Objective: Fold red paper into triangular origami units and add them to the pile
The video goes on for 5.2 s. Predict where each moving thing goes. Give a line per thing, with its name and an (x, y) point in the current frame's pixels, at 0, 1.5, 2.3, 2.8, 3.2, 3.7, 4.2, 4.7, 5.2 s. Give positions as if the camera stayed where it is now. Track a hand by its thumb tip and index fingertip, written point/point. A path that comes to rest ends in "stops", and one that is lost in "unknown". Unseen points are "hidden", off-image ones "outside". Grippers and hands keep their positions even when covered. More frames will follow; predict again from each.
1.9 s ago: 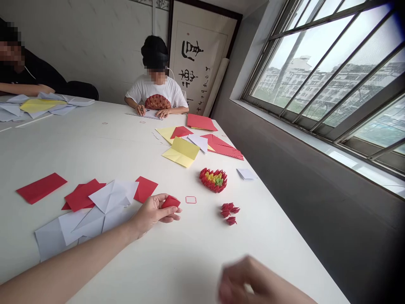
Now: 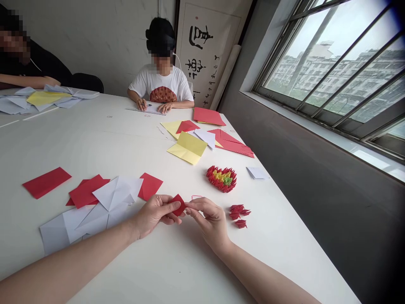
small folded red paper piece: (178, 205) (179, 208) (178, 209) (177, 213) (183, 207) (180, 209) (180, 215) (177, 208) (176, 209)
left hand: (182, 201)/(184, 209) (178, 197)/(177, 213) (178, 198)/(175, 210) (177, 197)/(166, 212) (184, 211)/(186, 199) (179, 203)/(182, 202) (185, 214)/(186, 205) (182, 206)/(186, 195) (182, 206)/(186, 200)
right hand: (189, 208)/(185, 207) (187, 206)/(188, 215) (192, 200)/(189, 216) (183, 217)/(179, 210) (184, 208)/(181, 206) (191, 204)/(180, 203) (185, 217)/(180, 208) (183, 213)/(176, 202) (184, 212)/(173, 207)

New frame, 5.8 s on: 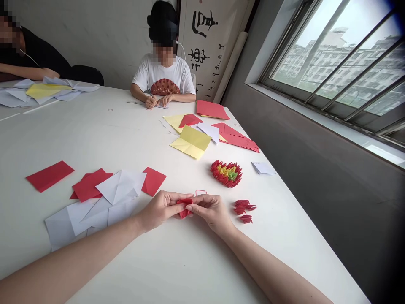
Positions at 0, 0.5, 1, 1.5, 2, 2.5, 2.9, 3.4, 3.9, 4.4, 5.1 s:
small folded red paper piece: (185, 207) (186, 206) (186, 204) (184, 199) (185, 201) (187, 201) (186, 200) (187, 201) (186, 202) (184, 206) (184, 211)
left hand: (190, 205)/(198, 199) (192, 210)/(198, 195) (191, 209)/(196, 194) (186, 198)/(188, 188) (189, 204)/(190, 192) (189, 203)/(191, 191) (190, 207)/(189, 192) (190, 211)/(191, 192) (192, 209)/(191, 191) (185, 195)/(187, 201) (182, 198)/(185, 205)
right hand: (188, 207)/(185, 204) (190, 202)/(190, 204) (190, 199)/(188, 203) (192, 198)/(187, 193) (192, 198)/(188, 199) (192, 198)/(191, 199) (191, 198)/(190, 199) (192, 198)/(191, 200) (191, 199)/(190, 200) (190, 200)/(186, 208) (186, 207)/(181, 208)

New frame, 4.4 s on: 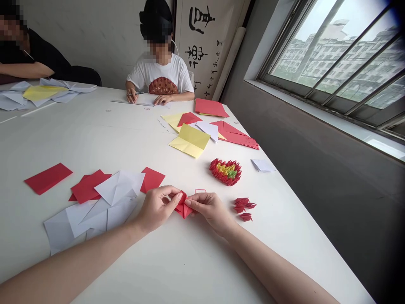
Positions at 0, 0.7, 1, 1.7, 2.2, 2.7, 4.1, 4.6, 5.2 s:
left hand: (183, 194)/(186, 201) (181, 198)/(183, 205) (181, 198)/(186, 205) (187, 200)/(187, 208) (186, 197)/(186, 199) (187, 201)/(185, 208) (185, 196)/(182, 208) (187, 198)/(185, 199) (184, 200)/(183, 206)
right hand: (188, 199)/(184, 208) (184, 207)/(180, 207) (184, 209)/(182, 208) (184, 208)/(184, 209) (185, 206)/(184, 210) (183, 207)/(184, 213) (192, 195)/(191, 202) (191, 199)/(187, 206) (186, 202)/(190, 215)

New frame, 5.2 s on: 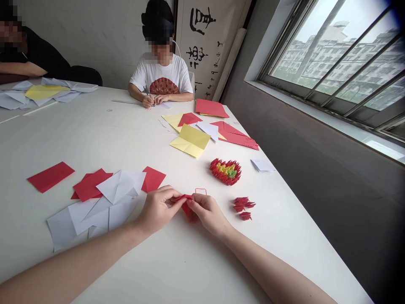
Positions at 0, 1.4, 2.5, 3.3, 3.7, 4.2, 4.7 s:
small folded red paper piece: (187, 206) (184, 204) (183, 207) (183, 194) (183, 196) stops
left hand: (184, 199)/(183, 204) (185, 195)/(186, 204) (187, 196)/(184, 204) (184, 191)/(185, 195) (184, 191)/(191, 193) (183, 191)/(190, 195) (184, 189)/(191, 197)
right hand: (187, 201)/(191, 213) (187, 202)/(186, 210) (189, 199)/(186, 215) (188, 200)/(190, 196) (193, 201)/(187, 195) (194, 200)/(185, 197) (194, 201)/(187, 199)

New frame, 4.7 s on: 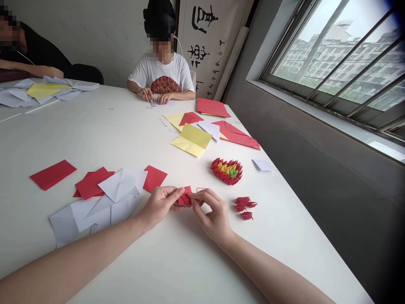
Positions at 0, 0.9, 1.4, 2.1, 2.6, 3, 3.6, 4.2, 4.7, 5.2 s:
left hand: (186, 188)/(193, 196) (188, 193)/(190, 196) (188, 195)/(189, 202) (189, 196)/(191, 207) (191, 200)/(191, 206) (189, 197)/(190, 203) (186, 187)/(190, 204) (190, 212)/(192, 212) (189, 205)/(189, 210) (189, 200)/(188, 205)
right hand: (196, 200)/(188, 198) (196, 203)/(188, 202) (191, 194)/(191, 201) (192, 195)/(192, 201) (190, 198)/(190, 200) (195, 192)/(194, 203) (191, 197)/(192, 196) (192, 204)/(185, 205) (196, 208)/(186, 206) (189, 198)/(196, 210)

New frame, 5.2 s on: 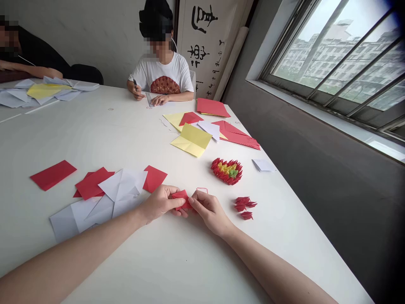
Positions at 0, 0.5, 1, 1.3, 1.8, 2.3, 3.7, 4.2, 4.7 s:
small folded red paper piece: (182, 200) (180, 198) (181, 195) (183, 192) (182, 199) (188, 206) (185, 197) (185, 203) (184, 203)
left hand: (189, 200)/(188, 205) (187, 193)/(182, 201) (186, 190)/(183, 194) (188, 195)/(185, 200) (187, 199)/(191, 201) (181, 204)/(194, 202) (183, 194)/(187, 192) (188, 199)/(192, 194) (191, 199)/(193, 191)
right hand: (189, 198)/(196, 210) (192, 202)/(198, 211) (188, 203)/(192, 211) (186, 203)/(197, 215) (191, 201)/(190, 198) (190, 204)/(189, 196) (195, 199)/(187, 195) (196, 202)/(185, 196) (189, 202)/(187, 199)

